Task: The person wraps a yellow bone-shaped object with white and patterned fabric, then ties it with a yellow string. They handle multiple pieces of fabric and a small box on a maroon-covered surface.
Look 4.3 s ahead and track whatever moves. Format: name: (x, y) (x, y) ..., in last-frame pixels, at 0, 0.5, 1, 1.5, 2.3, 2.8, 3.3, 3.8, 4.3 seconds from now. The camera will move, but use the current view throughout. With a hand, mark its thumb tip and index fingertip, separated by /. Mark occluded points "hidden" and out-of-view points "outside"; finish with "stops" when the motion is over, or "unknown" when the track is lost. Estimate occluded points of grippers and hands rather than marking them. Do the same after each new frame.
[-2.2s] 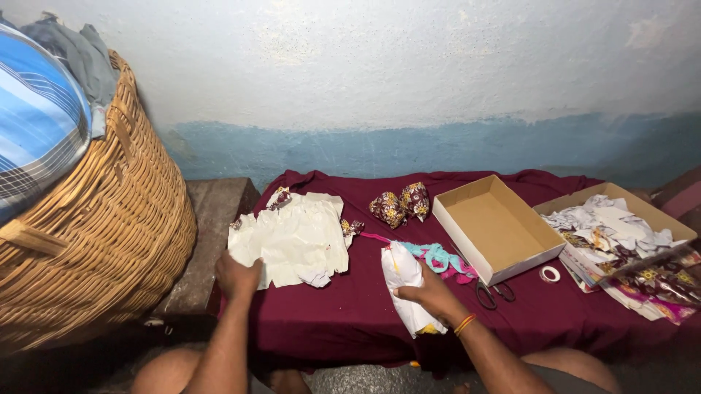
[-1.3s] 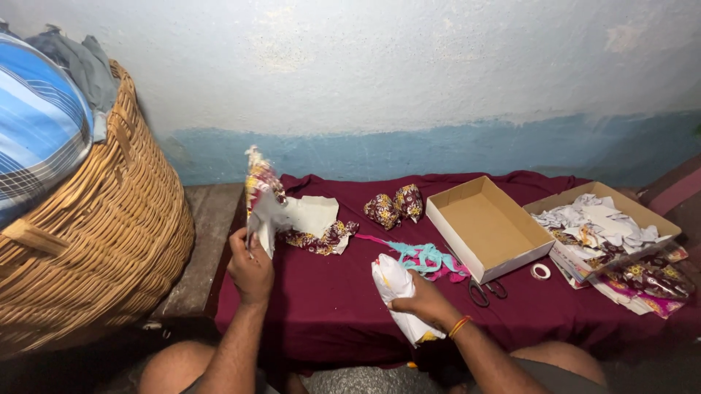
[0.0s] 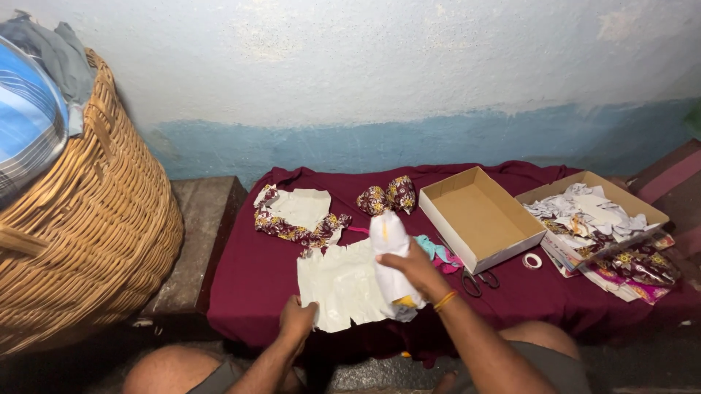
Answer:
yellow object in white paper: (394, 260) (362, 277) (353, 280) (344, 284) (341, 286) (341, 287) (344, 291) (339, 291) (340, 287)
maroon floral wrapping sheet with white back: (345, 285) (368, 277) (375, 274) stops
left hand: (315, 303)/(309, 302) (329, 304)/(321, 309) (318, 291)/(313, 294) (324, 288)/(319, 293) (322, 274)/(320, 288) (339, 283)/(329, 282) (330, 282)/(327, 280) (326, 283)/(319, 286) (323, 280)/(324, 283)
right hand: (379, 260)/(386, 244) (349, 284)/(372, 266) (345, 294)/(369, 270) (334, 295)/(360, 272) (332, 296)/(356, 268) (330, 302)/(355, 266) (335, 301)/(357, 260) (335, 303)/(348, 260) (335, 303)/(344, 260)

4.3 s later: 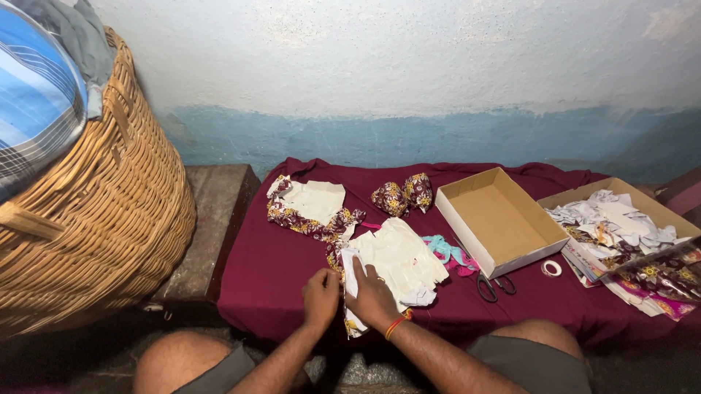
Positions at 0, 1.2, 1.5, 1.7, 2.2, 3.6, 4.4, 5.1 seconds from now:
maroon floral wrapping sheet with white back: (389, 268) (388, 265) (387, 267) (386, 267) (387, 269) (358, 269) (351, 267) (351, 266)
left hand: (336, 274)/(337, 277) (355, 280)/(357, 262) (357, 279)/(357, 263) (357, 279)/(357, 264) (358, 280)/(358, 264) (352, 293)/(353, 279) (350, 287)/(346, 284) (353, 317)/(360, 282)
right hand: (348, 298)/(358, 256) (347, 318)/(362, 288) (344, 326)/(361, 303) (353, 316)/(365, 299) (357, 310)/(366, 309) (381, 309)/(385, 308) (364, 332)/(362, 290) (370, 321)/(363, 293)

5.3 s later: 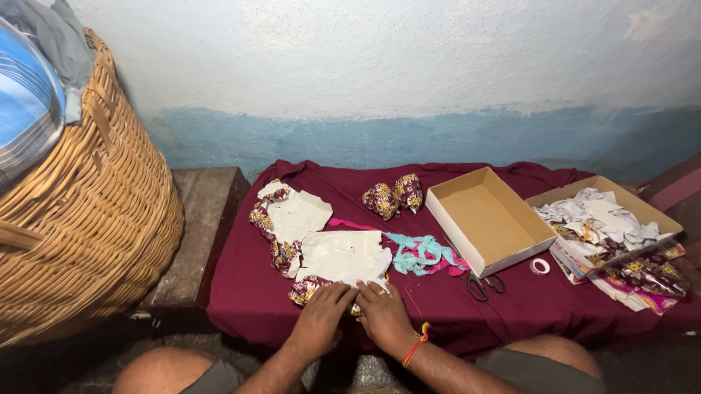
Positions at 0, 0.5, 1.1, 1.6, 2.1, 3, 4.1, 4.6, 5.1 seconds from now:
maroon floral wrapping sheet with white back: (343, 268) (344, 265) (344, 268) (342, 268) (343, 269) (339, 272) (339, 267) (353, 281) (361, 283)
left hand: (335, 325)/(353, 287) (340, 306)/(349, 276) (347, 310)/(349, 277) (349, 313)/(346, 279) (349, 306)/(342, 282) (348, 306)/(347, 270) (328, 289)/(340, 260) (362, 312)/(357, 277) (361, 297)/(355, 272)
right hand: (362, 321)/(358, 294) (364, 320)/(358, 278) (375, 324)/(368, 265) (371, 311)/(360, 279) (363, 308)/(359, 271) (359, 295)/(357, 270) (360, 287)/(354, 261) (377, 302)/(373, 276) (375, 302)/(372, 265)

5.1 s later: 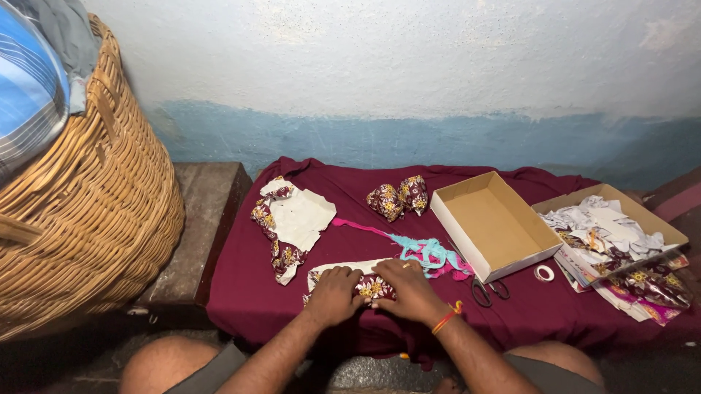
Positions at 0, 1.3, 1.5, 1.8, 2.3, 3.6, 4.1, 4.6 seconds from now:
maroon floral wrapping sheet with white back: (364, 285) (356, 279) (355, 281) (356, 279) (356, 278) (367, 253) (374, 284) (368, 284)
left hand: (363, 299)/(357, 274) (366, 279)/(360, 259) (365, 282)/(359, 259) (359, 281)/(351, 258) (360, 276)/(353, 255) (325, 255)/(307, 241) (371, 290)/(373, 265) (378, 295)/(374, 263)
right hand: (378, 304)/(376, 267) (354, 286)/(361, 256) (352, 289)/(362, 257) (351, 291)/(363, 259) (372, 299)/(366, 258) (366, 262)/(364, 249) (384, 286)/(354, 283) (388, 285)/(353, 286)

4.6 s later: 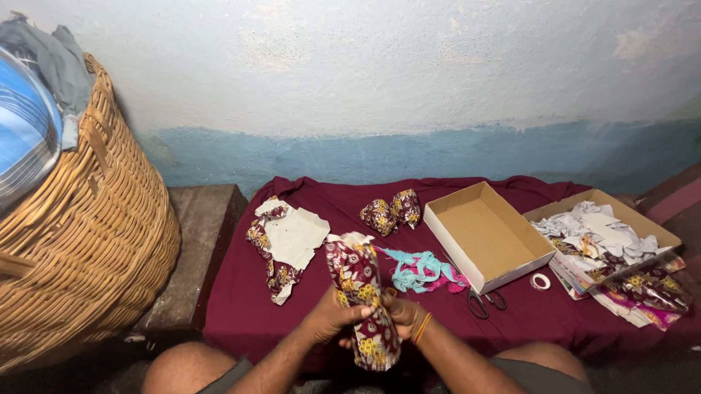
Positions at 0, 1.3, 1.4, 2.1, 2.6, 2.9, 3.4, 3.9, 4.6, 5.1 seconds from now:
maroon floral wrapping sheet with white back: (361, 300) (357, 288) (358, 288) (367, 292) (358, 293) (354, 286) (360, 280) (371, 275) (365, 288) (363, 292)
left hand: (371, 311)/(367, 279) (364, 312)/(356, 270) (363, 313)/(355, 270) (364, 320)/(362, 275) (363, 318)/(363, 280) (366, 308)/(339, 265) (378, 298)/(348, 263) (374, 304)/(351, 256) (357, 276)/(357, 277) (356, 280)/(345, 259)
right hand: (381, 300)/(348, 302) (361, 288)/(363, 274) (361, 288)/(363, 277) (387, 268)/(381, 251) (376, 294)/(370, 275) (350, 326)/(363, 272) (341, 307)/(371, 264) (366, 283)/(378, 255) (359, 299)/(364, 267) (358, 302)/(362, 272)

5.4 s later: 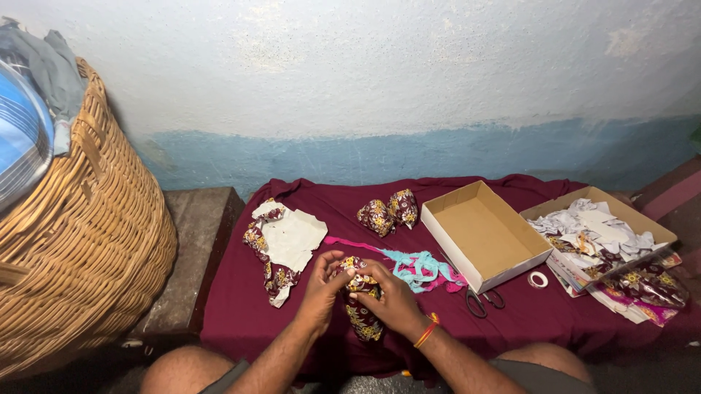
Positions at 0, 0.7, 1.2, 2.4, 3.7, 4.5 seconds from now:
yellow object in white paper: hidden hidden (379, 329) (357, 267) (374, 275) (373, 273)
maroon floral wrapping sheet with white back: (361, 295) (373, 312) (379, 326) (358, 291) (369, 295) (367, 295)
left hand: (354, 273)/(342, 255) (361, 347)/(370, 258) (365, 324)/(375, 265) (368, 302)/(359, 276) (380, 313)/(370, 282) (380, 312)/(367, 283)
right hand: (353, 296)/(358, 269) (365, 287)/(368, 269) (370, 282)/(365, 272) (384, 287)/(383, 275) (386, 281)/(390, 271) (378, 302)/(373, 286)

